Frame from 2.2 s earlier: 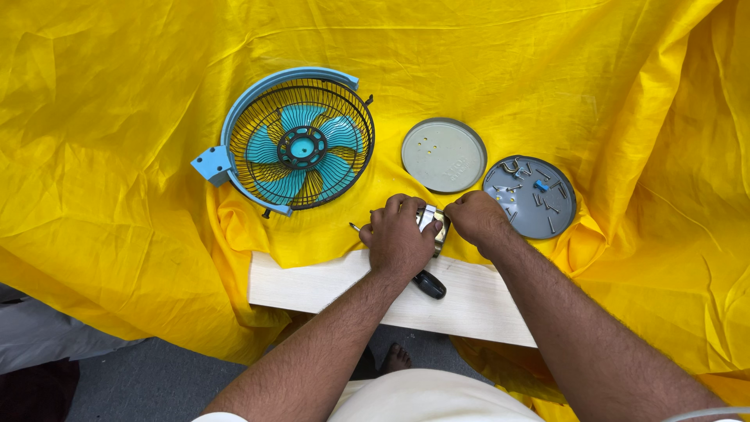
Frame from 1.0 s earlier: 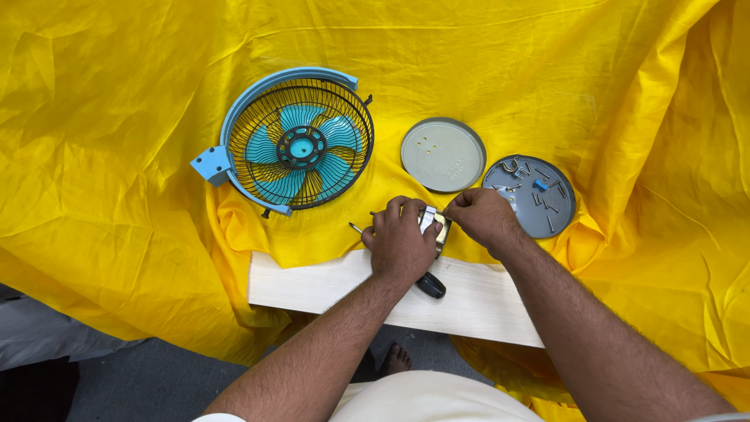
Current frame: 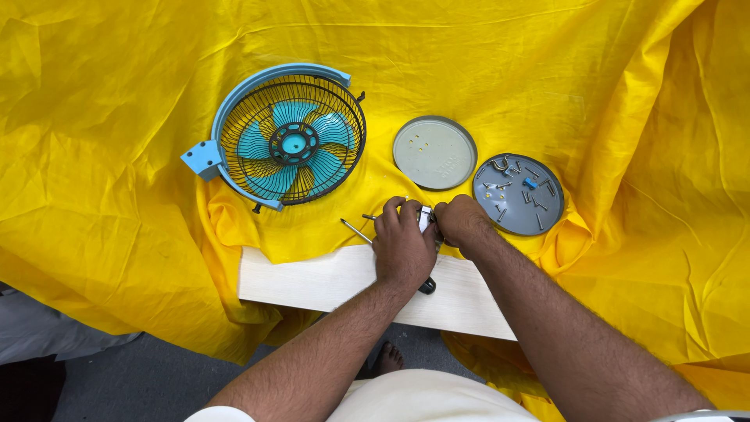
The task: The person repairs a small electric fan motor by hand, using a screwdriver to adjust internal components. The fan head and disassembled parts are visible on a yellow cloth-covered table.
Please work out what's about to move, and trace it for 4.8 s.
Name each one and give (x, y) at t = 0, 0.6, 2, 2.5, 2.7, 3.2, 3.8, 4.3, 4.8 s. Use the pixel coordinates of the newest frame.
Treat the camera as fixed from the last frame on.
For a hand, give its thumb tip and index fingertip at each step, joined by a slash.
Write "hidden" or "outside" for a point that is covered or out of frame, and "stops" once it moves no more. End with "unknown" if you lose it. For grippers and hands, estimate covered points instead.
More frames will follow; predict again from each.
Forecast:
right hand: (440, 208)/(443, 229) (447, 205)/(447, 209) (453, 201)/(448, 211) (446, 203)/(443, 202) (433, 202)/(427, 203) (427, 215)/(421, 212) (430, 211)/(432, 207) (443, 206)/(447, 205) (443, 209)/(444, 212)

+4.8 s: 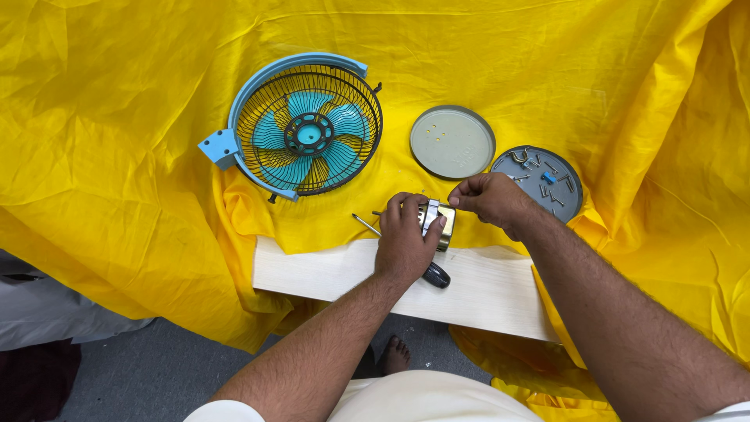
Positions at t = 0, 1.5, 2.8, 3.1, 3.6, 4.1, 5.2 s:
left hand: (442, 222)/(419, 201) (455, 246)/(414, 203) (457, 250)/(425, 203) stops

